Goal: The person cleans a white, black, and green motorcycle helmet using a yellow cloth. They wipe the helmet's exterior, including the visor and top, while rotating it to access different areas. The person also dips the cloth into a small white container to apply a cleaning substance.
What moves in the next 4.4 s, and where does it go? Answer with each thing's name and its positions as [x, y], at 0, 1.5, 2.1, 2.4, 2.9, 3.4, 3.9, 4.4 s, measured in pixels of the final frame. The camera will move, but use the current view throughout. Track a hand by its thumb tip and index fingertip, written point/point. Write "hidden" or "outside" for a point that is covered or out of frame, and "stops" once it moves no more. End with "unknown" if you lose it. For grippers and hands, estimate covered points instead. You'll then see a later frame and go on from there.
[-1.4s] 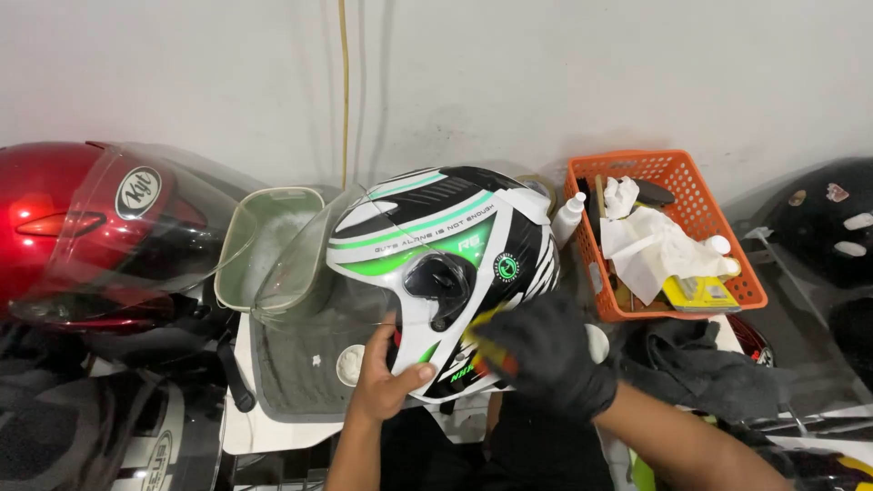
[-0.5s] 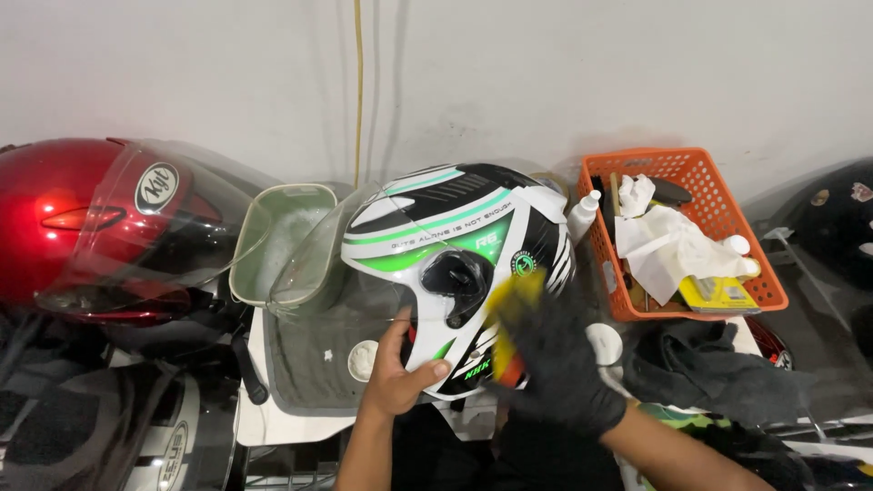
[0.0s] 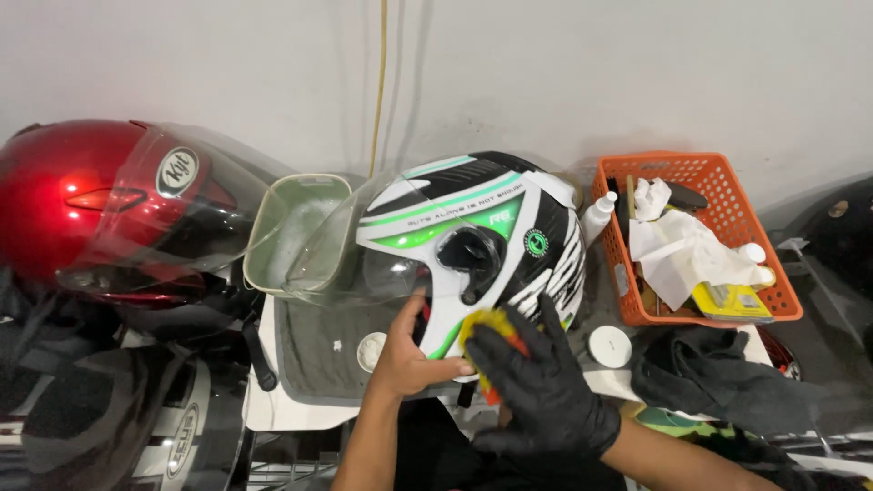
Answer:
yellow cloth: [490, 344] [528, 329] [546, 294] [525, 321] [506, 333] [509, 341] [552, 320] [572, 292]
left hand: [469, 363]/[444, 289] [457, 364]/[436, 293] [443, 390]/[437, 349] [449, 375]/[417, 304] [446, 336]/[423, 341] [458, 312]/[446, 299] [459, 307]/[429, 327] [461, 311]/[437, 326]
right hand: [475, 446]/[472, 345] [497, 404]/[516, 309] [529, 327]/[551, 247] [493, 375]/[500, 316] [488, 366]/[485, 323] [480, 382]/[493, 333] [543, 353]/[559, 301] [561, 317]/[588, 264]

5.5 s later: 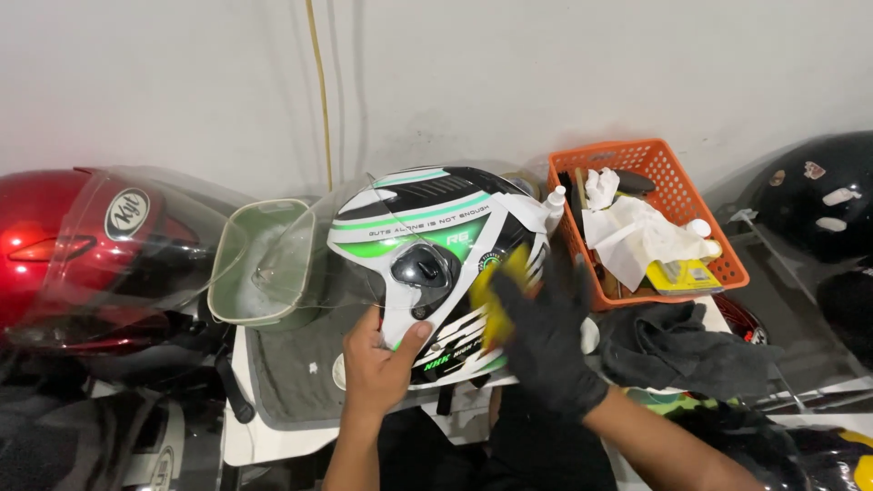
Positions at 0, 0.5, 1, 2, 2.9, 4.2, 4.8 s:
white, black and green helmet: [439, 273] [443, 269] [440, 266] [446, 278] [453, 323] [464, 253] [459, 252]
yellow cloth: [498, 295] [469, 348] [540, 274] [545, 348] hidden [529, 280] [516, 298]
left hand: [424, 324]/[398, 344] [426, 320]/[390, 343] [411, 311]/[394, 322] [401, 335]/[391, 331] [427, 423]/[385, 405] [461, 355]/[414, 360] [466, 357]/[415, 358]
right hand: [504, 314]/[495, 268] [482, 366]/[451, 349] [538, 295]/[538, 253] [545, 367]/[558, 334] [587, 293]/[568, 271] [536, 273]/[548, 246] [503, 322]/[499, 300]

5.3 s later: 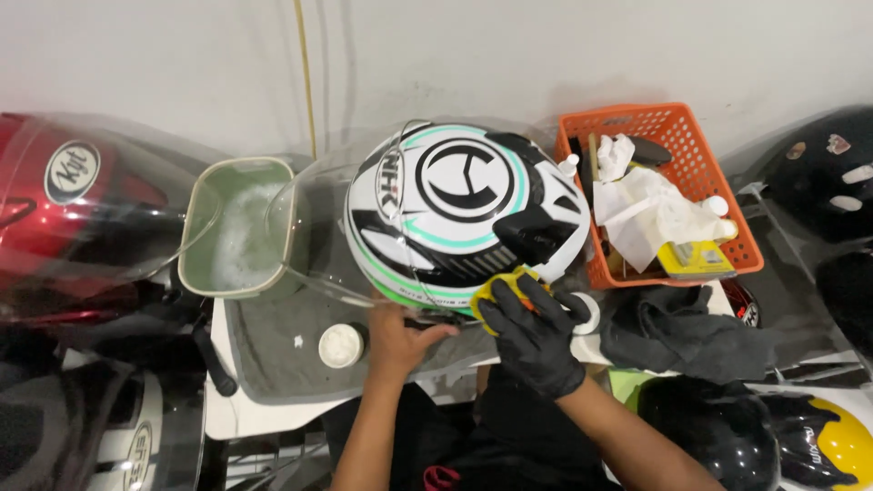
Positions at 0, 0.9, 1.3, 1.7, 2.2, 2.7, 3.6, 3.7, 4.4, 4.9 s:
yellow cloth: [505, 296] [597, 390] [597, 388] [598, 385] [600, 387] [605, 383] [497, 453] [498, 453] [505, 433] [481, 415]
small white jar of paste: [341, 346] [341, 346] [336, 346] [337, 347] [339, 359] [392, 411] [473, 448] [471, 448] [459, 409] [447, 395]
left hand: [457, 333]/[416, 281] [361, 361]/[296, 335] [359, 358]/[308, 332] [359, 354]/[306, 333] [363, 368]/[306, 349] [415, 423]/[373, 393] [480, 473]/[476, 420] [482, 469]/[476, 419] [477, 419]/[450, 400] [474, 405]/[451, 389]
right hand: [493, 324]/[479, 306] [626, 372]/[618, 346] [624, 371]/[619, 349] [628, 365]/[617, 348] [629, 368]/[619, 346] [635, 372]/[619, 349] [502, 464]/[488, 438] [497, 466]/[490, 441] [506, 425]/[501, 405] [464, 399]/[467, 385]

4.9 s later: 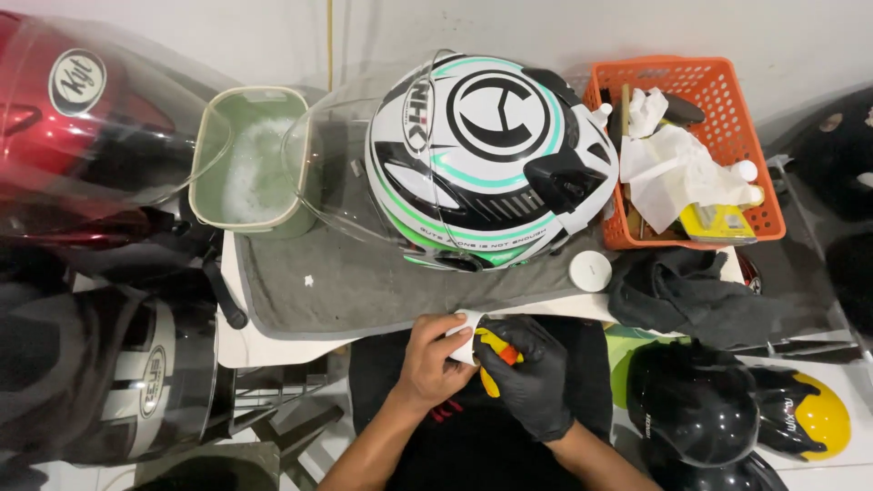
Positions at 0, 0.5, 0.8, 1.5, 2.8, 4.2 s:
white, black and green helmet: [490, 161] [490, 161] [490, 161] [490, 161] [457, 155] [471, 165]
yellow cloth: [496, 359] [518, 345] [595, 311] [618, 263] [662, 301] [650, 251]
small white jar of paste: [464, 338] [457, 314] [388, 302] [370, 277] stops
left hand: [487, 351]/[468, 333] [470, 331]/[448, 303] [410, 319]/[371, 285] [278, 222]/[336, 194] [486, 242]/[455, 166] [448, 336]/[454, 343]
right hand: [480, 343]/[485, 330] [510, 322]/[510, 307] [609, 278]/[593, 263] [650, 233]/[622, 218] [700, 277]/[695, 250] [676, 219]/[654, 221]

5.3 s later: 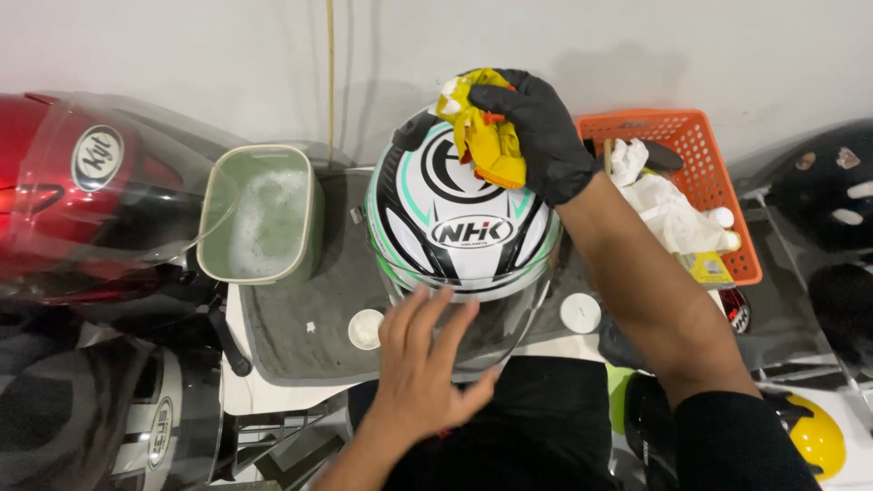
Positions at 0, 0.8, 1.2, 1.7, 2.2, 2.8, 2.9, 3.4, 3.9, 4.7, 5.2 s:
yellow cloth: [480, 128] [473, 131] [479, 127] [521, 247] [522, 278] [494, 268] [511, 258] [491, 222] [497, 235] [459, 251] [475, 239]
left hand: [500, 365]/[474, 304] [520, 344]/[481, 298] [513, 341]/[484, 301] [384, 305]/[359, 264] [360, 284]/[356, 262] [361, 267]/[365, 231] [368, 270]/[368, 233] [392, 280]/[372, 232] [360, 214]/[370, 196] [462, 118]/[494, 129] [464, 116]/[495, 126]
right hand: [474, 90]/[468, 94] [463, 99]/[463, 96] [471, 93]/[467, 95] [517, 264]/[515, 246] [526, 307]/[508, 279] [486, 307]/[466, 285] [504, 297]/[490, 260] [477, 255]/[468, 212] [481, 276]/[469, 237] [474, 283]/[439, 264] [480, 289]/[457, 272]

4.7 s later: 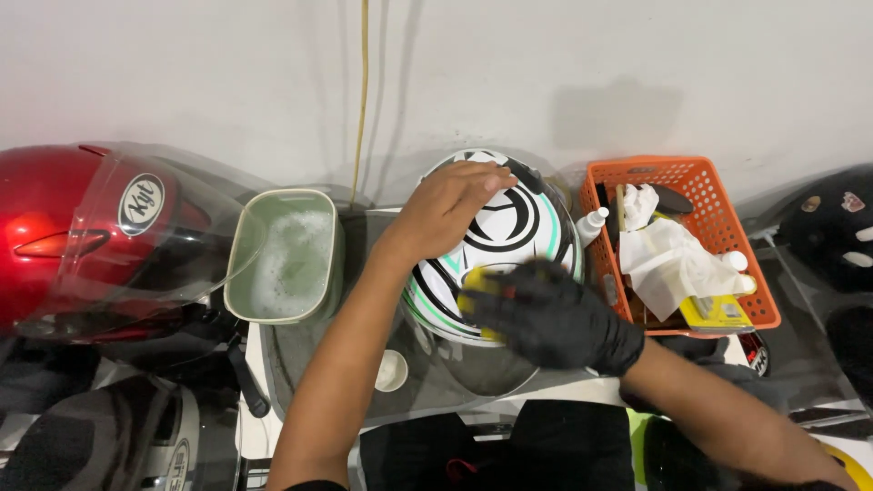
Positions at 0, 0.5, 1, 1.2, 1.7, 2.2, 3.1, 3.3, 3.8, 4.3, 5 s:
yellow cloth: [483, 297] [500, 287] [517, 301] [486, 259] [536, 254] [533, 308] [526, 263] [534, 228] [502, 281] [502, 290] [491, 284]
right hand: [498, 329]/[464, 311] [505, 336]/[483, 319] [512, 363]/[487, 347] [487, 307]/[466, 282] [528, 310]/[510, 276] [516, 362]/[508, 331] [500, 291]/[485, 253] [509, 260]/[494, 217] [479, 335]/[455, 300] [496, 340]/[470, 326] [491, 327]/[463, 311]

